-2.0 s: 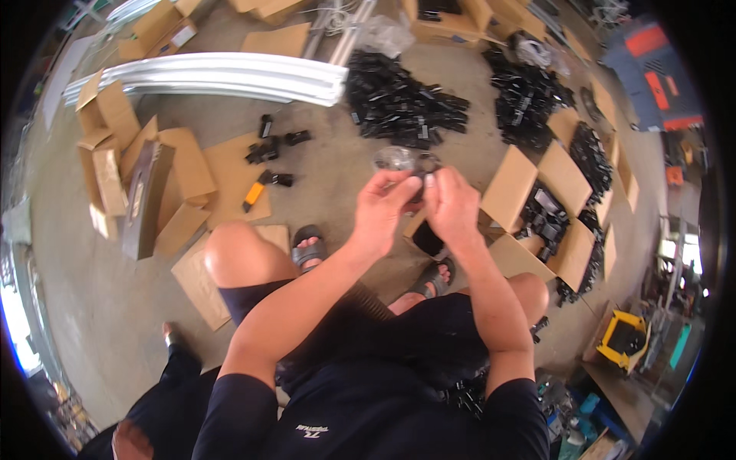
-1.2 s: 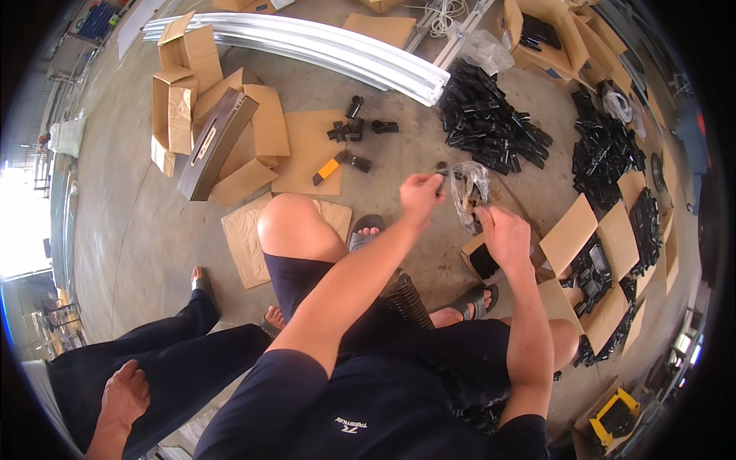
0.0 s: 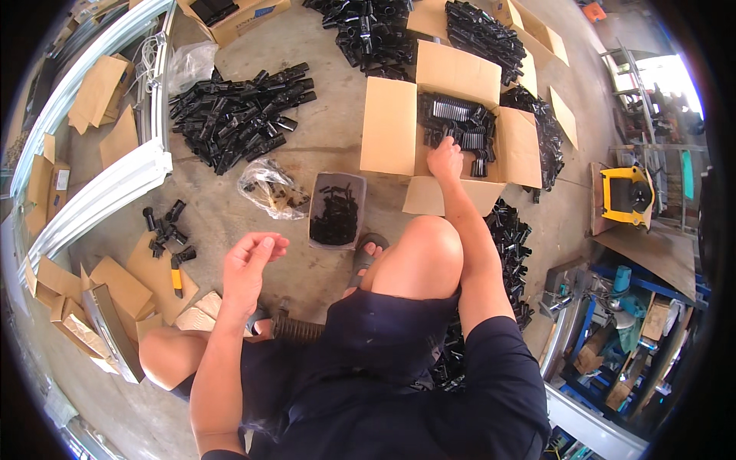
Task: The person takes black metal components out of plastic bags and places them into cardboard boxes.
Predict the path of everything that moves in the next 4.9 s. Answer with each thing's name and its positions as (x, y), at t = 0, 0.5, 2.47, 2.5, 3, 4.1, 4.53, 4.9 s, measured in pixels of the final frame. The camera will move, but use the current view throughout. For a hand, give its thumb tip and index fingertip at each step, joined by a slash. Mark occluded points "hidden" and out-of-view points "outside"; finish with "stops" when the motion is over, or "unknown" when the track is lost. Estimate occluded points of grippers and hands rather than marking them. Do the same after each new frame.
black metal pipe clamp joint: (437, 138) (425, 122) (246, 246) stops
left hand: (268, 239)/(279, 238) (288, 241)/(303, 230) (254, 257)/(249, 220) (255, 258)/(247, 220) (258, 262)/(234, 221) (255, 262)/(212, 219) (257, 264)/(222, 221) (256, 263)/(219, 220)
right hand: (431, 149)/(447, 145) (416, 128)/(423, 127) (256, 257)/(240, 232) (256, 257)/(241, 232) (254, 260)/(244, 233) (249, 258)/(236, 228) (251, 248)/(241, 224) (248, 238)/(241, 217)

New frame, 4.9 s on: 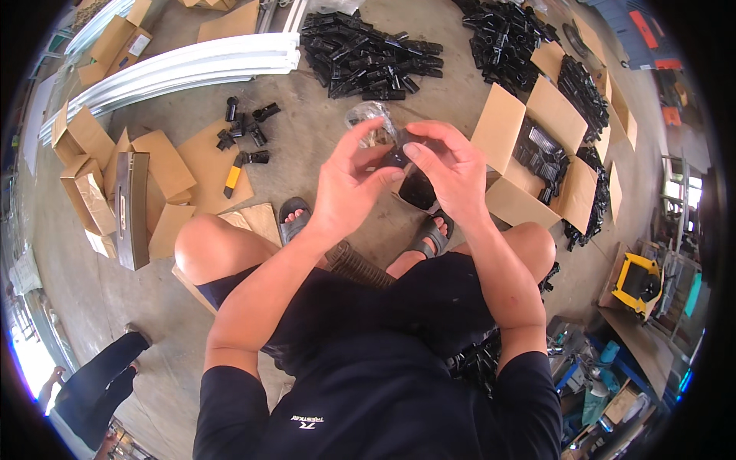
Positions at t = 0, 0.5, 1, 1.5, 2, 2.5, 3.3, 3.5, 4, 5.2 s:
black metal pipe clamp joint: (398, 153) (360, 115) (411, 131) (377, 113) (375, 130) (382, 134) (393, 142) (388, 150) (390, 157) (371, 120)
left hand: (399, 173)/(380, 121) (367, 138)/(328, 99) (415, 159)/(381, 103) (390, 139)/(363, 94) (379, 148)/(347, 100) (381, 150)/(360, 101) (380, 159)/(390, 105) (380, 162)/(391, 108) (381, 158)/(387, 101) (362, 127)/(360, 122)
right hand: (413, 146)/(412, 127) (402, 142)/(405, 145) (390, 133)/(393, 138) (425, 122)/(417, 126) (432, 176)/(434, 172) (426, 175)/(424, 173) (412, 147)/(404, 142) (399, 148)/(390, 141) (397, 150)/(386, 137) (394, 128)/(390, 115)

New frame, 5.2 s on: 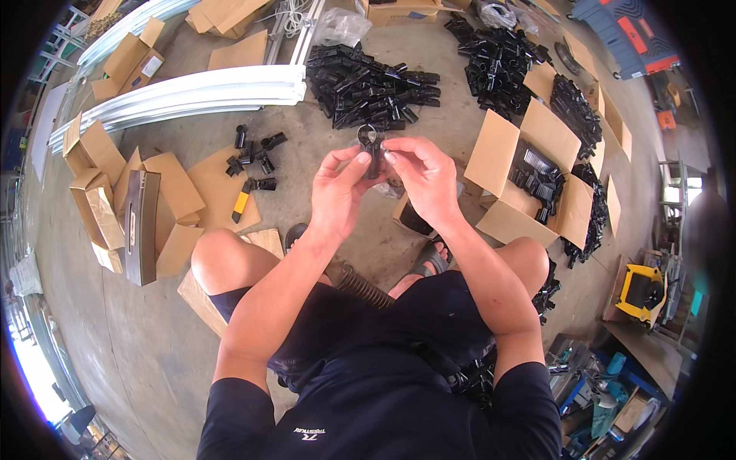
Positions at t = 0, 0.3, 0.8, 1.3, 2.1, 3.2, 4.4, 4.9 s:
black metal pipe clamp joint: (371, 149) (374, 149) (374, 150) (374, 152) (377, 154) (389, 155) (340, 159) (284, 171)
left hand: (363, 157)/(361, 152) (366, 157)/(363, 151) (366, 159)/(361, 150) (368, 160)/(365, 152) (367, 163)/(366, 157) (376, 165)/(373, 159) (333, 167)/(330, 168) (281, 149)/(281, 147)
right hand: (392, 157)/(388, 145) (391, 158)/(389, 148) (390, 156)/(391, 148) (391, 157)/(400, 155) (387, 163)/(401, 157) (391, 161)/(402, 160) (390, 181)/(410, 187) (516, 157)/(515, 157)

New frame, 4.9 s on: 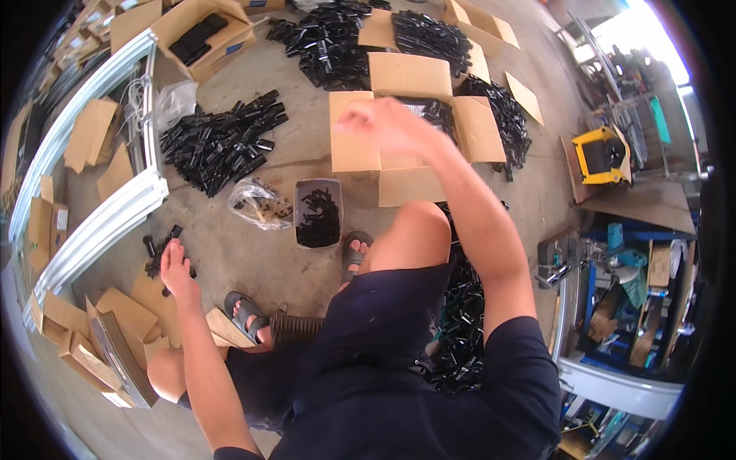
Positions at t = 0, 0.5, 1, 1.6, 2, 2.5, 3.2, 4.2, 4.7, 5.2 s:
black metal pipe clamp joint: (194, 257) (172, 284) stops
black metal pipe clamp joint: hidden (398, 138) (410, 135) (243, 220) (246, 220) (235, 220) (226, 227) (232, 227) (241, 235) (249, 235)
left hand: (175, 245)/(177, 241) (223, 253)/(230, 249) (255, 245)/(261, 241) (237, 226)/(245, 206) (227, 232)/(235, 221) (226, 228)/(233, 219) (227, 237)/(229, 218) (237, 236)/(234, 216) (248, 253)/(214, 210) (259, 256)/(227, 213)
right hand: (346, 134)/(354, 131) (400, 135)/(413, 138) (420, 139)/(420, 144) (253, 208)/(244, 203) (253, 207)/(248, 210) (250, 223)/(243, 210) (243, 242)/(239, 221) (243, 251)/(234, 220) (240, 250)/(231, 221) (248, 249)/(241, 227)

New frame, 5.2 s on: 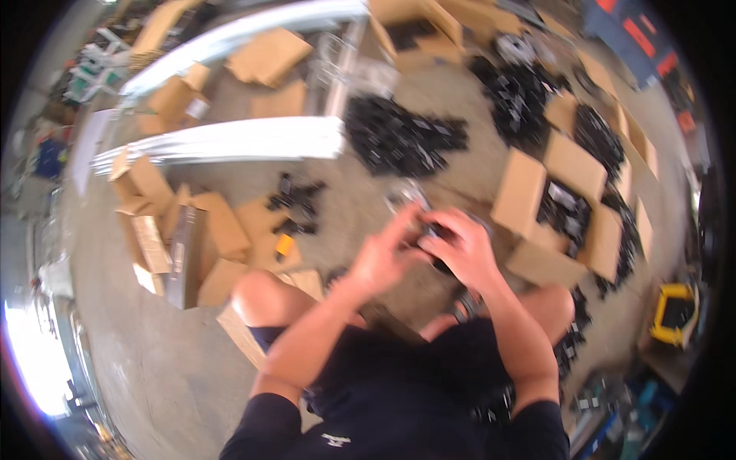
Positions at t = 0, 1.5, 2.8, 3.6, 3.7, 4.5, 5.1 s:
black metal pipe clamp joint: (428, 231) (413, 214) (415, 223) (412, 226) (413, 227) (410, 210) (408, 205)
left hand: (420, 252)/(415, 202) (416, 232)/(390, 191) (413, 237)/(406, 192) (411, 236)/(409, 190) (411, 237)/(409, 191) (408, 225)/(400, 211) (402, 219)/(396, 214)
right hand: (425, 242)/(426, 221) (459, 230)/(464, 228) (445, 247)/(449, 243) (429, 226)/(425, 219) (427, 228)/(423, 220) (459, 189)/(459, 186) (423, 224)/(425, 225)

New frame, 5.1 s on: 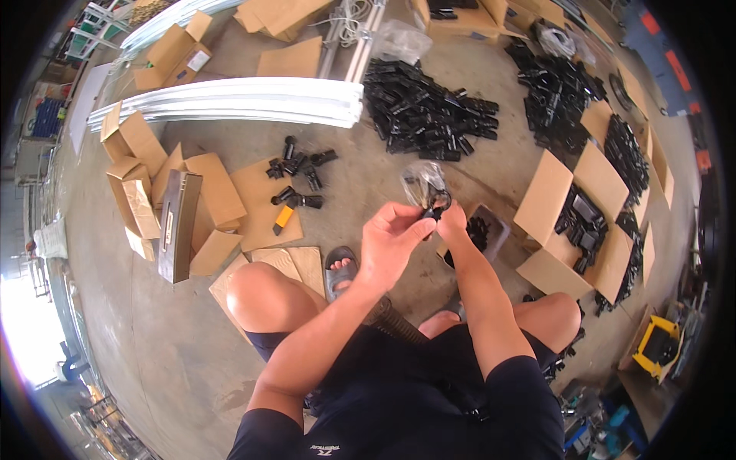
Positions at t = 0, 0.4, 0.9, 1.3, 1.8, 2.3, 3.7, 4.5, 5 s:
black metal pipe clamp joint: (436, 206) (414, 190) (436, 200) (438, 209) (440, 207) (440, 208) (443, 209) (444, 211) (455, 208)
left hand: (427, 222)/(421, 214) (400, 201)/(400, 199) (420, 207)/(419, 205) (425, 215)/(424, 212) (427, 213)/(424, 211) (426, 215)/(425, 212) (433, 215)/(430, 211) (433, 210)/(429, 206) (441, 215)/(438, 210)
right hand: (438, 211)/(439, 211) (440, 190)/(437, 188) (459, 215)/(459, 205) (459, 219)/(456, 214) (457, 218)/(458, 212) (457, 220)/(467, 221) (455, 221)/(465, 220) (456, 213)/(465, 225) (455, 212)/(467, 223)

